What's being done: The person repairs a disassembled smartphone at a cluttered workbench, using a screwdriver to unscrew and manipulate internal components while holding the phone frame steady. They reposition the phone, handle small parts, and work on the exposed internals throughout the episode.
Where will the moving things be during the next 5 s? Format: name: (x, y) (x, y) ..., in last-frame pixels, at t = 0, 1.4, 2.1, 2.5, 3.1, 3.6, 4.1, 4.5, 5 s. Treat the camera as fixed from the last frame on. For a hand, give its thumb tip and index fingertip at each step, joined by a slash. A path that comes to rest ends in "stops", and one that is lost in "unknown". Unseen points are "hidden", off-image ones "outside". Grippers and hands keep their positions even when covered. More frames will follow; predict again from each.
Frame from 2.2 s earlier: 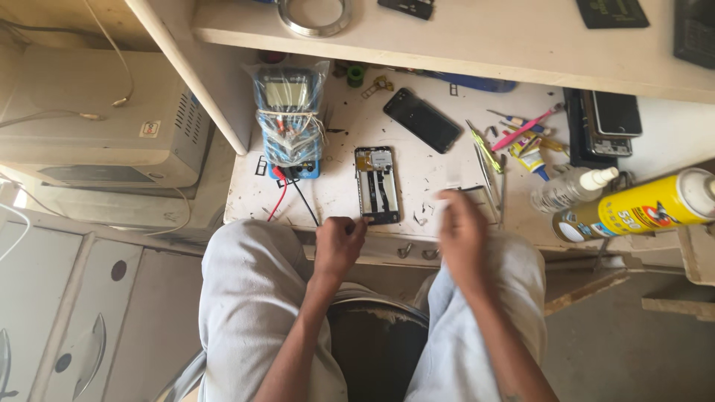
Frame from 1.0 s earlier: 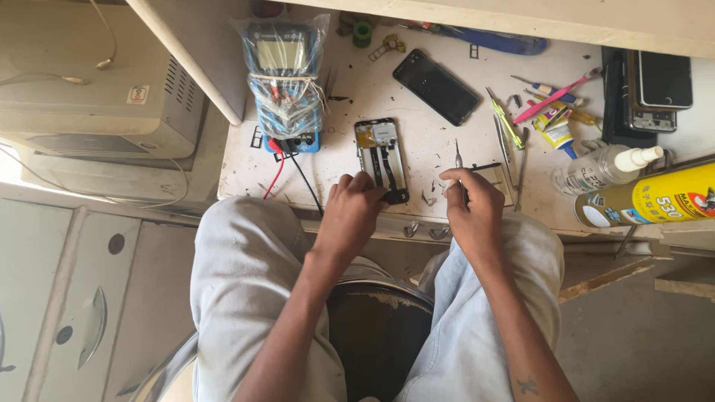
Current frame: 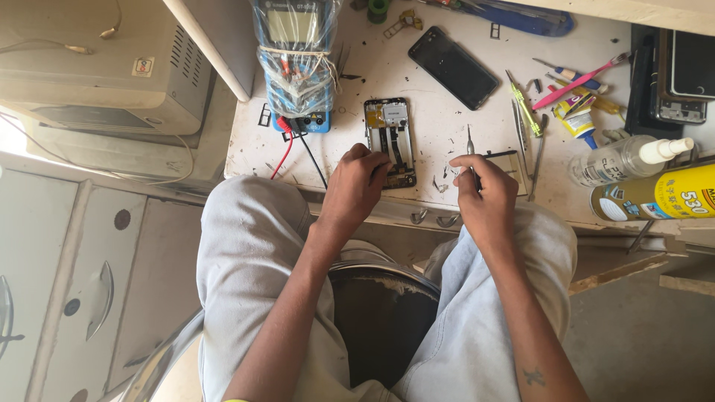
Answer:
silver precision screwdriver: (471, 160) (429, 181) (456, 167) (442, 167) (442, 144) stops
left hand: (387, 167)/(387, 163) (383, 194)/(389, 184) (397, 201)/(393, 189) (399, 178)/(371, 133) (397, 171)/(362, 124) (396, 170)/(362, 121) (395, 169)/(363, 121) (381, 163)/(361, 124) (347, 196)/(338, 203)
right hand: (464, 168)/(454, 162) (428, 198)/(421, 186) (447, 182)/(442, 163) (439, 180)/(439, 156) (458, 100)/(460, 96) (444, 50)/(444, 37) (444, 46)/(444, 43) (451, 73)/(453, 72) (408, 169)/(411, 164)

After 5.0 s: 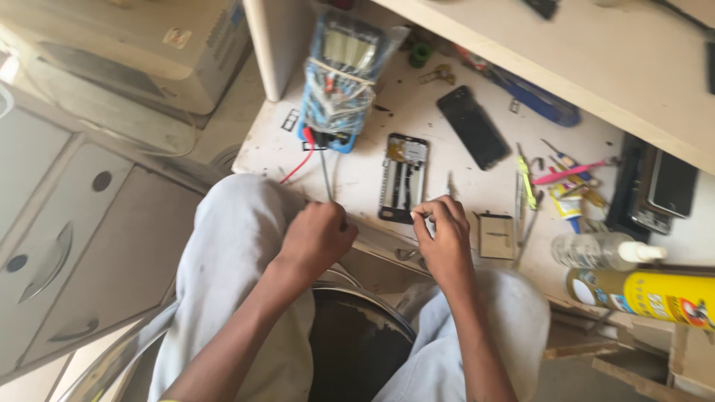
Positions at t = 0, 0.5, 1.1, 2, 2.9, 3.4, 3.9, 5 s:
silver precision screwdriver: (451, 194) (451, 194) (451, 194) (451, 194) (451, 194) (457, 207) (444, 208) (439, 209)
left hand: (349, 226)/(337, 230) (375, 217)/(352, 236) (376, 216)/(361, 235) (389, 217)/(362, 233) stops
right hand: (414, 216)/(419, 212) (401, 212)/(403, 206) (409, 215)/(407, 208) (405, 216)/(406, 208) (452, 202)/(461, 200) (456, 214)/(466, 214) (448, 207)/(458, 189) (439, 207)/(449, 189)

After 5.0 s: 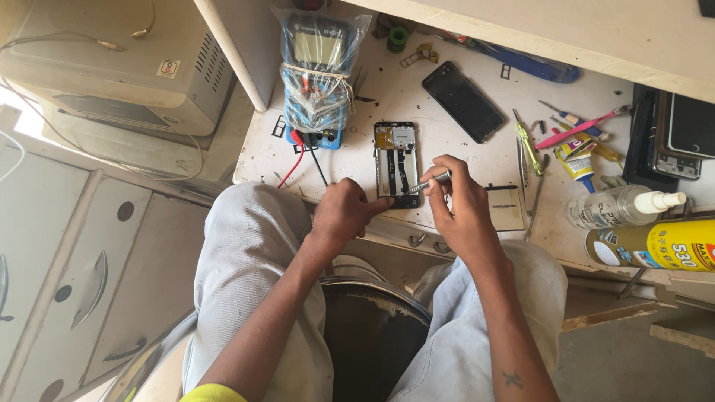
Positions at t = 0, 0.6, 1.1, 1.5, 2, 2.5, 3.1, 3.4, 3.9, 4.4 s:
right hand: (429, 182)/(436, 162) (442, 176)/(446, 161) (428, 175)/(433, 159) (439, 172)/(444, 158) (432, 171)/(437, 157) (433, 170)/(438, 157) (439, 170)/(444, 156) (446, 174)/(453, 160) (448, 177)/(455, 164) (443, 181)/(449, 170)

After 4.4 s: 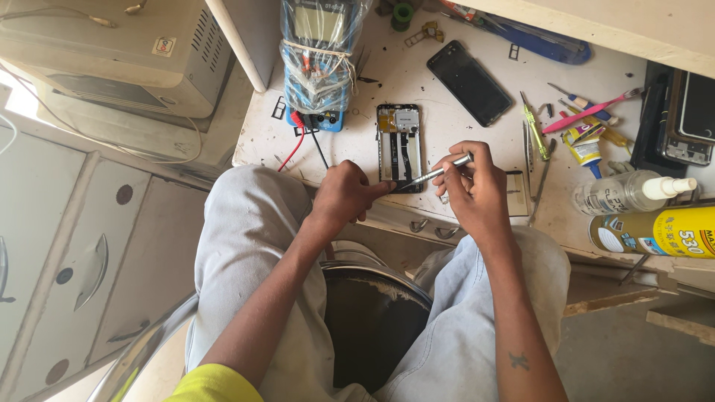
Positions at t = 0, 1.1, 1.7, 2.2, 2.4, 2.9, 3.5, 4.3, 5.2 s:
silver precision screwdriver: (437, 173) (457, 169) (453, 170) (451, 170) (452, 169) (452, 169) (450, 170) (454, 169) (446, 170)
left hand: (391, 186)/(366, 207) (392, 186)/(365, 207) (391, 186)/(366, 207) (392, 186)/(366, 207) (392, 186)/(365, 207) (392, 185)/(366, 206) (407, 218)/(417, 187) (405, 222)/(410, 189) (396, 219)/(410, 185)
right hand: (446, 165)/(452, 153) (464, 158)/(472, 148) (462, 162)/(470, 151) (459, 162)/(467, 151) (460, 161)/(468, 150) (458, 162)/(467, 150) (457, 161)/(466, 149) (462, 162)/(470, 149) (452, 164)/(461, 149)

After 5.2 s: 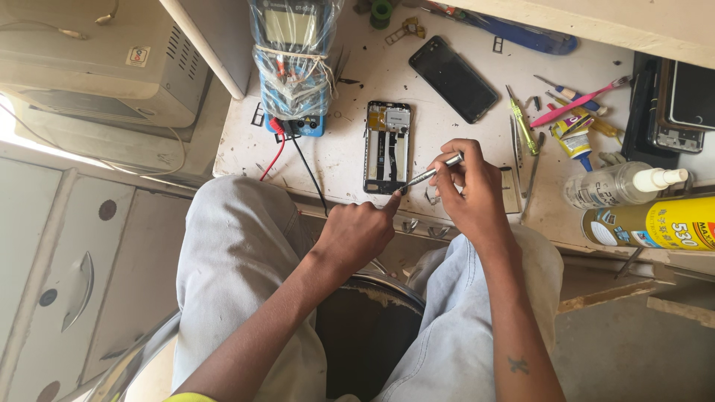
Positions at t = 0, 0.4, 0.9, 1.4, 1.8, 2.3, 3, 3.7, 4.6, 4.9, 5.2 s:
silver precision screwdriver: (431, 172) (432, 173) (425, 175) (400, 176) (400, 175) (405, 177) (404, 180) (404, 178) stops
left hand: (384, 224)/(396, 188) (386, 223)/(397, 189) (385, 223)/(397, 189) (380, 228)/(397, 196) (374, 235)/(396, 196) (362, 230)/(375, 185) (363, 237)/(380, 180) (364, 238)/(382, 182) (382, 174)/(362, 124) stops
right hand: (437, 166)/(445, 150) (437, 165)/(446, 148) (425, 171)/(434, 154) (393, 183)/(409, 175) (397, 185)/(401, 167) (396, 185)/(401, 165) (401, 185)/(413, 184) (390, 181)/(412, 170) (408, 186)/(413, 179) (396, 188)/(405, 167) (401, 186)/(411, 190)

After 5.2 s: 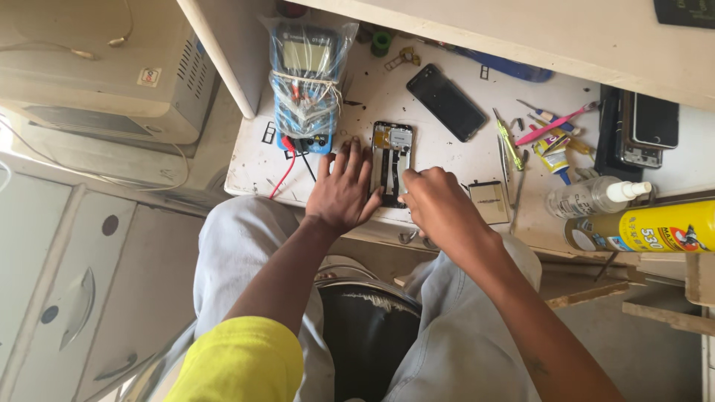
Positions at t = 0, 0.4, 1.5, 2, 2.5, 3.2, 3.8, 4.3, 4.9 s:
silver precision screwdriver: (406, 189) (409, 188) (447, 198) (440, 198) (445, 191) (442, 187) (442, 187) (454, 186) (482, 137)
left hand: (382, 190)/(365, 147) (383, 194)/(365, 148) (389, 194)/(376, 146) (398, 197)/(378, 148) (416, 200)/(403, 125) (413, 195)/(398, 127) (407, 193)/(394, 130) (403, 191)/(389, 131) (399, 183)/(381, 141)
right hand: (408, 199)/(417, 202) (407, 189)/(416, 194) (450, 204)/(448, 195) (438, 198)/(441, 193) (443, 195)/(445, 188) (439, 193)/(440, 190) (440, 194)/(442, 186) (453, 190)/(452, 185) (482, 141)/(483, 141)

